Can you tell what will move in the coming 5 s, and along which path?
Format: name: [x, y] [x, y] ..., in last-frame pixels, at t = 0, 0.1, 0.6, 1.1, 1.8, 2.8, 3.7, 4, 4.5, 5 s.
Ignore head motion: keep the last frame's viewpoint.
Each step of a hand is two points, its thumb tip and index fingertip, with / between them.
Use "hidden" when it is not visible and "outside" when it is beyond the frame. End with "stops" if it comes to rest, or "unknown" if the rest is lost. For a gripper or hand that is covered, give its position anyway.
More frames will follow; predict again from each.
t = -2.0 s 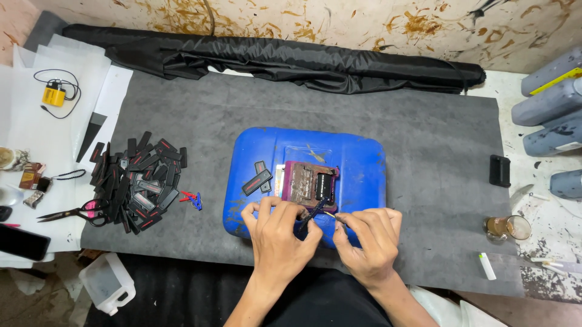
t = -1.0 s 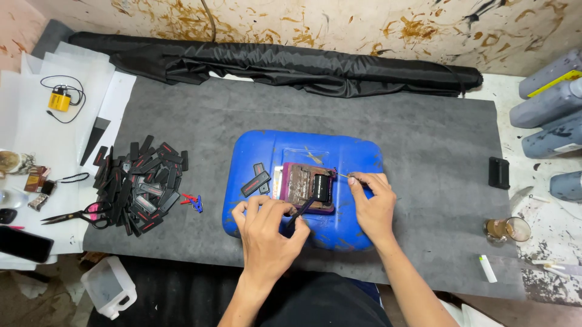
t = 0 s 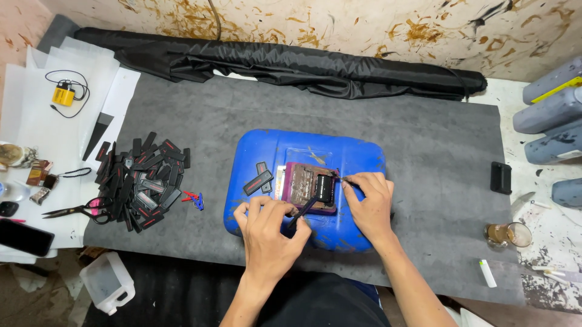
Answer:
black leather tag with red lettering: [305, 209] [304, 209] [304, 209] [303, 208] [309, 209] [313, 207] [312, 206] [317, 206] [313, 206] [306, 207]
thin metal applicator stick: [350, 183] [350, 182] [354, 187] [351, 194] [331, 213] [338, 210] [334, 209] [350, 194] [352, 184] [348, 181]
left hand: [301, 218]/[295, 212] [300, 218]/[295, 211] [299, 218]/[294, 212] [301, 216]/[295, 206] [309, 212]/[302, 204] [309, 215]/[302, 206] [309, 212]/[303, 205] [313, 218]/[308, 212] [305, 220]/[305, 214] [301, 222]/[298, 216]
right hand: [344, 185]/[346, 180] [347, 185]/[348, 180] [350, 190]/[349, 187] [349, 199]/[348, 197] [330, 218]/[331, 210] [336, 215]/[337, 209] [335, 214]/[337, 208] [350, 203]/[351, 197] [350, 188]/[351, 184] [345, 187]/[346, 181]

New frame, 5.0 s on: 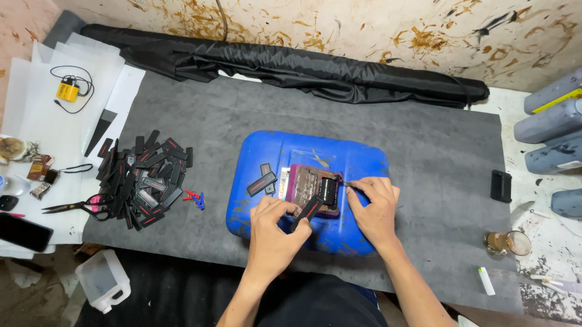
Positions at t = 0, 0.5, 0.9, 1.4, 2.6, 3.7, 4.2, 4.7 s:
black leather tag with red lettering: [310, 209] [313, 211] [322, 220] [319, 237] outside outside hidden hidden
left hand: [305, 223]/[302, 218] [306, 226]/[305, 219] [313, 233]/[314, 227] [314, 250]/[310, 236] outside unknown
right hand: [349, 191]/[350, 185] [352, 198]/[362, 178] [343, 229]/[351, 186] [328, 245]/[332, 197] outside unknown

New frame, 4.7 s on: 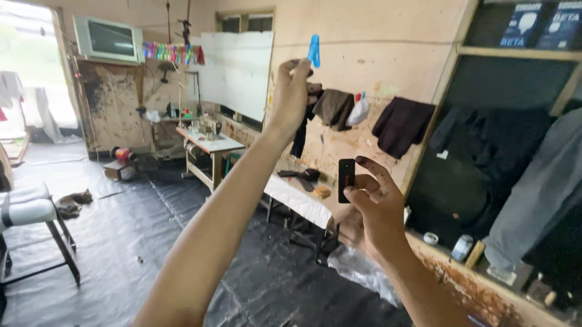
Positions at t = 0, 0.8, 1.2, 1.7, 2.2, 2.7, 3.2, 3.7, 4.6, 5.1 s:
black leather tag with red lettering: [346, 181] [350, 119] [381, 121] [433, 130] outside outside hidden hidden hidden hidden
light blue clothespin: [314, 51] [318, 46] [365, 46] [454, 56] outside outside hidden hidden hidden hidden
left hand: [304, 62]/[303, 63] [308, 31]/[315, 36] [367, 19]/[367, 35] [470, 34]/[456, 51] outside unknown
right hand: [351, 193]/[358, 162] [349, 127]/[363, 101] [378, 129]/[395, 104] [435, 142]/[450, 114] outside outside unknown

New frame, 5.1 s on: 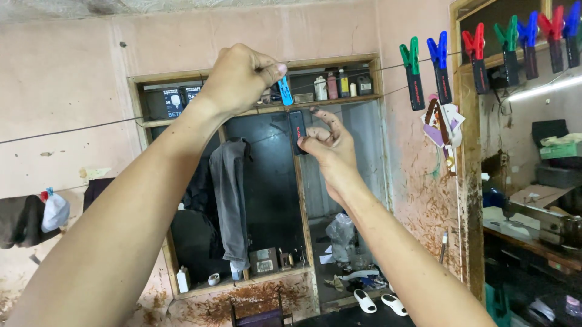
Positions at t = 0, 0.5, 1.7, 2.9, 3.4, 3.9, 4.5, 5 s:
black leather tag with red lettering: [298, 132] [295, 127] [342, 106] [352, 130] stops
light blue clothespin: [284, 87] [287, 94] [339, 75] [354, 96] stops
left hand: [280, 69]/[280, 77] [284, 75]/[283, 80] [338, 53]/[325, 63] [293, 269]/[293, 262] unknown
right hand: [305, 145]/[313, 112] [302, 138]/[310, 108] [338, 247]/[339, 220] unknown

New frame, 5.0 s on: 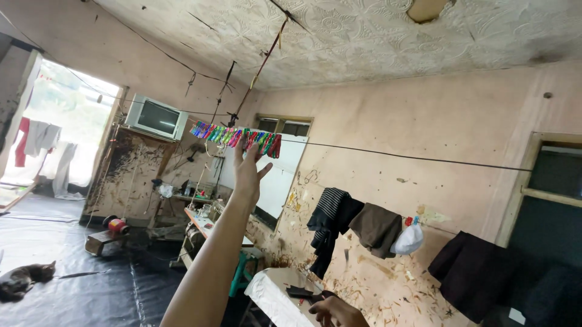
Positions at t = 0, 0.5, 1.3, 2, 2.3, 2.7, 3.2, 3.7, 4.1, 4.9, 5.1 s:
bunch of colorful clothespins: [264, 144] [321, 168] outside outside outside hidden hidden hidden hidden hidden hidden
left hand: [254, 146]/[244, 137] [320, 181]/[308, 158] outside outside/[581, 163] outside unknown
right hand: [318, 312]/[312, 314] [351, 269]/[351, 254] unknown

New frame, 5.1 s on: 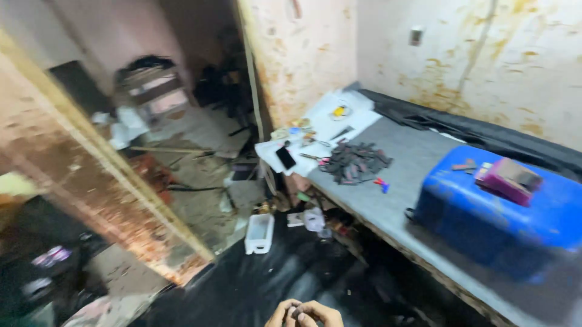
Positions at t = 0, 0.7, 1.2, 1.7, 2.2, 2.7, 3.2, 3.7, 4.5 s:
black leather tag with red lettering: [463, 167] [463, 167] [467, 169] [497, 178] [570, 191] [562, 172] [537, 170] [536, 171] [547, 173]
left hand: [298, 305]/[305, 300] [408, 215]/[412, 213] [464, 170]/[464, 162] [491, 174]/[494, 171] [568, 187]/[573, 178] [497, 151]/[501, 149] [467, 153]/[470, 151] [469, 154]/[473, 153] [472, 154]/[476, 153]
right hand: [303, 314]/[298, 313] [446, 282]/[442, 278] [469, 258]/[467, 256] [516, 207]/[517, 203] [576, 195]/[581, 190] [565, 170]/[568, 171] [539, 165]/[542, 166] [538, 166]/[541, 168] [550, 170]/[554, 170]

